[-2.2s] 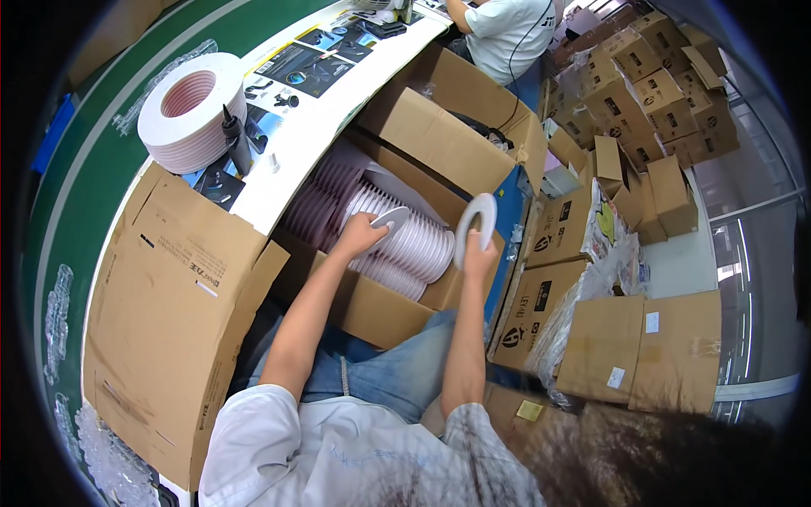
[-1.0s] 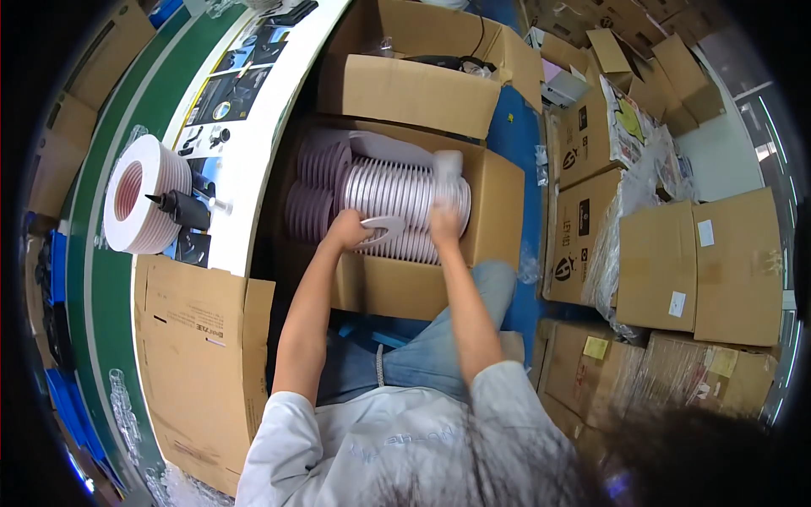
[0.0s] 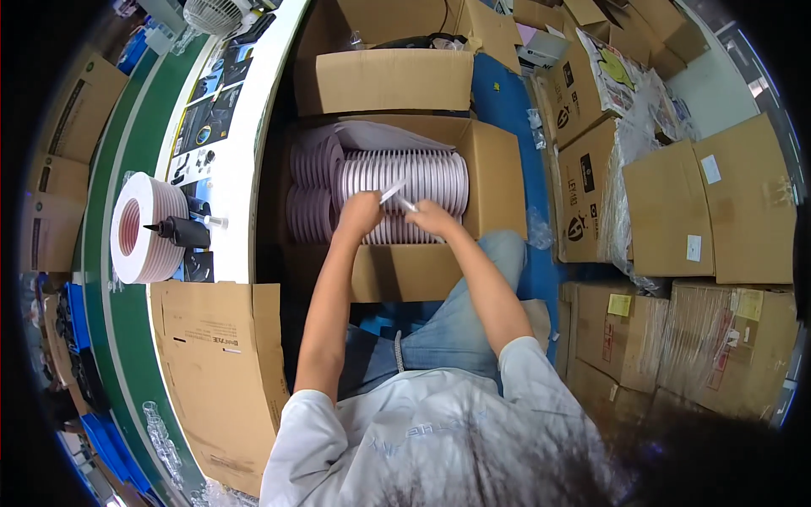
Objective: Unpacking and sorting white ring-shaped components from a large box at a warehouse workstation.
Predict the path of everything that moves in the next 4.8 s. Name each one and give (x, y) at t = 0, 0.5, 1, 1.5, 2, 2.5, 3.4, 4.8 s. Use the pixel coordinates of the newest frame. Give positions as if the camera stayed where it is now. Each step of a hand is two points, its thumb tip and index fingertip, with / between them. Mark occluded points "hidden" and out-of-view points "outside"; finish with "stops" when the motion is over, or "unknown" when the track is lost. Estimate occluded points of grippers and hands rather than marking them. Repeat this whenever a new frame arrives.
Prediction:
white plastic ring: (390, 194) (383, 168) (388, 191) (380, 186) (410, 183) (422, 175) (142, 198) hidden
white plastic ring: (405, 203) (422, 214) (438, 162) (436, 170) (411, 177) (426, 168) (134, 198) (129, 218)
left hand: (383, 201)/(381, 195) (378, 197)/(376, 196) (375, 204)/(374, 202) (377, 195)/(371, 194) (349, 186)/(391, 181) (382, 164)/(405, 166) (114, 218)/(109, 219) (340, 242)/(338, 233)
right hand: (411, 213)/(417, 219) (417, 209)/(422, 215) (450, 187)/(447, 180) (445, 194)/(445, 194) (444, 191)/(446, 174) (464, 177)/(463, 166) (361, 201)/(351, 201) (475, 203)/(467, 195)

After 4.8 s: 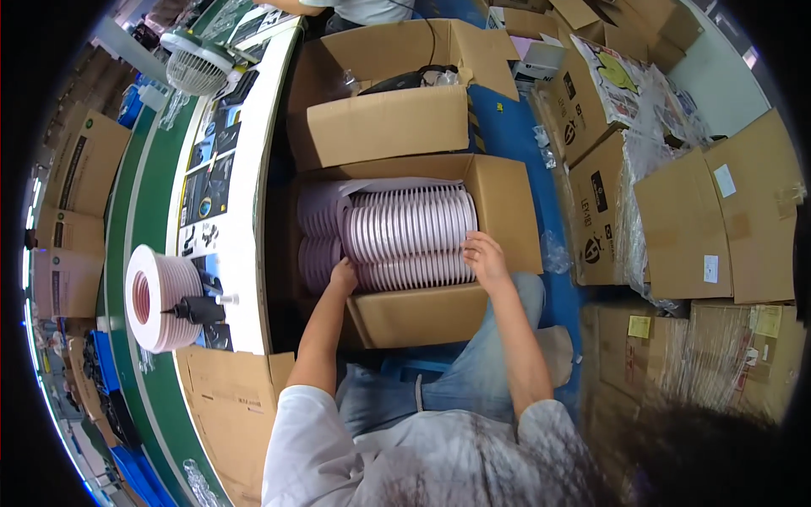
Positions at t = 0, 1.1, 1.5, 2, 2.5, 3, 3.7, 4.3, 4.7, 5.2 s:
white plastic ring: hidden (378, 244) (362, 241) (388, 223) (386, 220) (370, 213) (367, 247) (363, 239) (356, 209) (386, 234)
white plastic ring: hidden (439, 247) (445, 240) (451, 239) (460, 204) (394, 222) (403, 207) (396, 236) (404, 241) (407, 242)
left hand: (350, 285)/(347, 276) (338, 242)/(365, 242) (346, 238)/(370, 238) (379, 218)/(389, 224) (395, 229)/(393, 236) (372, 231)/(363, 230) (372, 250)/(364, 246) (361, 250)/(354, 246) (358, 238)/(351, 231) (392, 249)/(385, 242)
right hand: (477, 241)/(468, 234) (457, 238)/(437, 243) (468, 244)/(446, 243) (468, 240)/(449, 244) (460, 220)/(463, 220) (411, 223)/(415, 225) (416, 241)/(418, 239) (396, 250)/(399, 243) (407, 254)/(411, 258) (404, 246)/(405, 245)

